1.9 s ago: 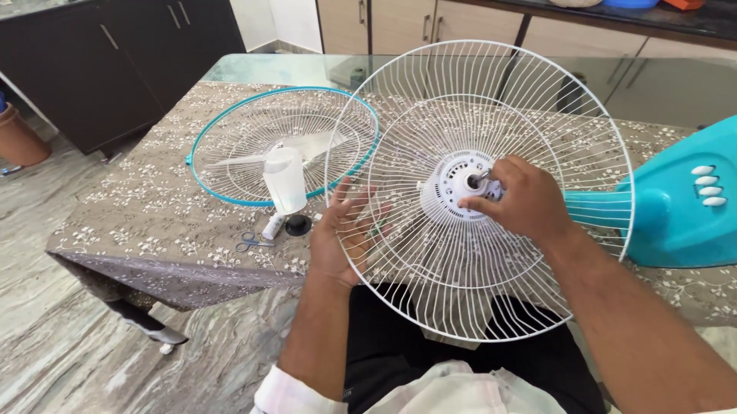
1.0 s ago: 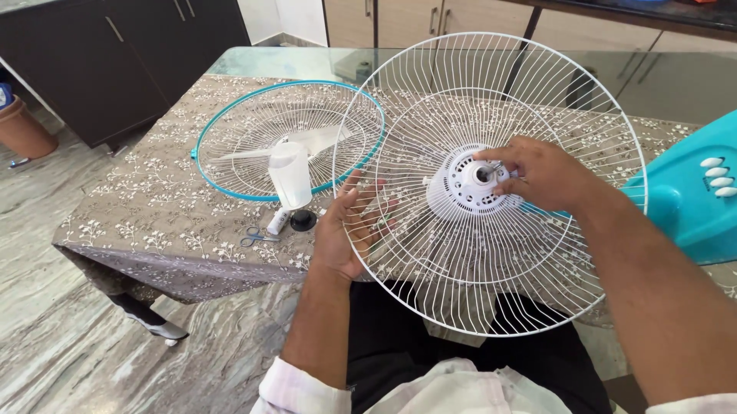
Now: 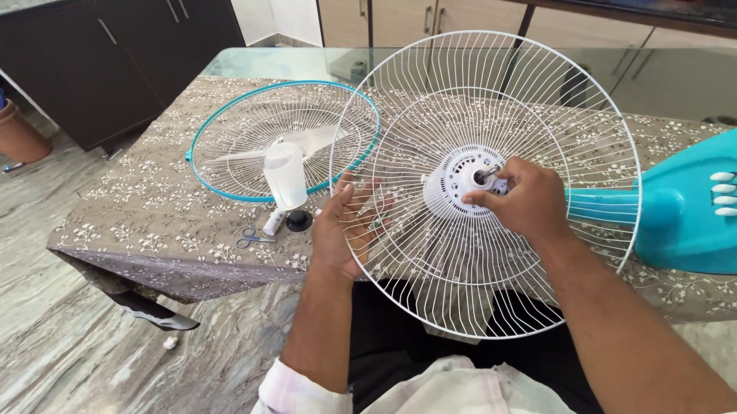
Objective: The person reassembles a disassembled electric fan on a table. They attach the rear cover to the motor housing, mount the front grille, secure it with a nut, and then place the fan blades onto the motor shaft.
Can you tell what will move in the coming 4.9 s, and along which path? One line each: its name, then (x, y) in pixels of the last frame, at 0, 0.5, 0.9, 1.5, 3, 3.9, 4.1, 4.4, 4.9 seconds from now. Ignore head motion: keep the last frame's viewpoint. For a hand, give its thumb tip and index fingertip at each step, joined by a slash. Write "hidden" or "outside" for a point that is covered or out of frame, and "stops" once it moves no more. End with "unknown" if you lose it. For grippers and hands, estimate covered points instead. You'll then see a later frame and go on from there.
teal table fan body with white motor: (628, 206) (616, 205) (618, 205) (622, 209) (628, 201) (637, 191) (630, 170) (623, 145) (624, 132)
white wire rear fan grille: (483, 183) (482, 183) (485, 183) (485, 185) (494, 176) (494, 161) (490, 139) (500, 119) (502, 106)
white plastic lock nut: (481, 177) (481, 174) (484, 175) (486, 178) (495, 165) (492, 114) stops
left hand: (349, 191)/(352, 171) (351, 189)/(357, 166) (355, 192)/(361, 167) (357, 195)/(361, 169) (437, 263)/(392, 213) (423, 259)/(401, 188) (417, 228)/(393, 166) (428, 173)/(411, 138) (419, 139)/(400, 137)
right hand: (463, 201)/(499, 188) (460, 194)/(500, 179) (468, 197)/(477, 157) (468, 196)/(480, 161) (485, 189)/(506, 159) (682, 211)/outside (676, 196)/(730, 186) (671, 183)/(718, 173) (661, 198)/(710, 190)

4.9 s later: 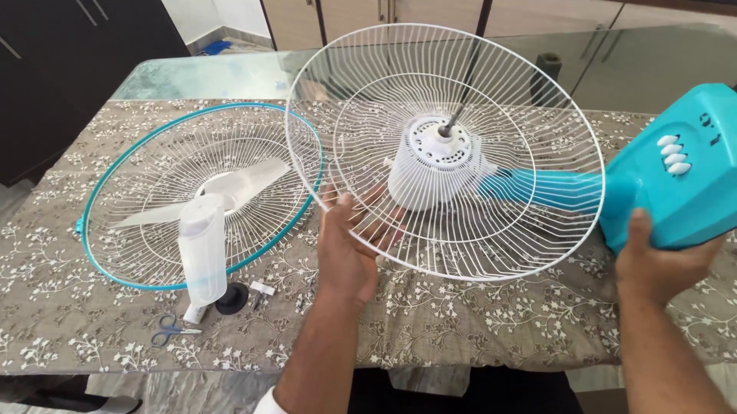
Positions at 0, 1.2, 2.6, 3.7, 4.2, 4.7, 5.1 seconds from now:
teal table fan body with white motor: (593, 191) (600, 196) (601, 236) stops
white wire rear fan grille: (443, 151) (448, 165) (432, 192) stops
translucent white three-blade propeller: (204, 209) (204, 209) (204, 209) (88, 162) (394, 93) (490, 63) (444, 103)
left hand: (347, 199)/(332, 186) (349, 226)/(332, 199) (227, 298)/(244, 292) (230, 316)/(233, 295) (466, 392)/(451, 364) (417, 298)/(385, 243) (412, 307)/(387, 250)
right hand: (638, 224)/(691, 213) (625, 234)/(700, 229) (362, 324)/(369, 303) (359, 370)/(362, 318) (415, 371)/(470, 247) (540, 228)/(537, 159) (504, 209)/(483, 160)

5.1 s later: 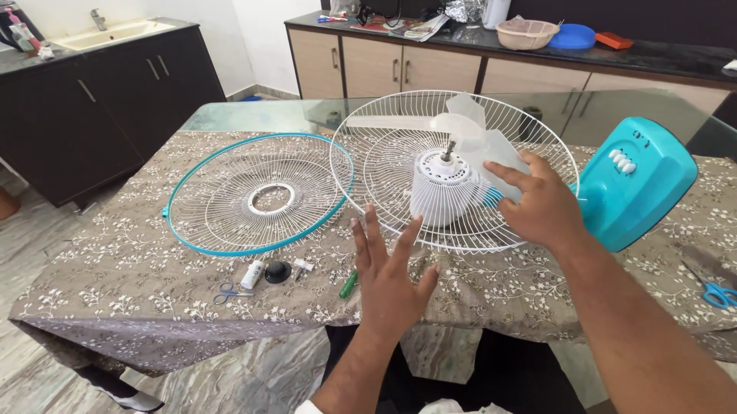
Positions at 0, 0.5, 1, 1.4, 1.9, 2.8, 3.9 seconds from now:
translucent white three-blade propeller: (457, 127) (456, 126) (459, 134) (461, 127) (458, 125) (449, 146) (447, 144)
left hand: (434, 269)/(418, 219) (435, 268)/(420, 221) (436, 272)/(422, 228) (436, 273)/(421, 229) (438, 274)/(422, 231) (440, 277)/(414, 223) (367, 313)/(361, 299)
right hand: (503, 201)/(486, 164) (509, 197)/(488, 164) (521, 191)/(494, 163) (525, 188)/(497, 159) (521, 191)/(492, 163) (491, 202)/(496, 186) (403, 320)/(399, 312)

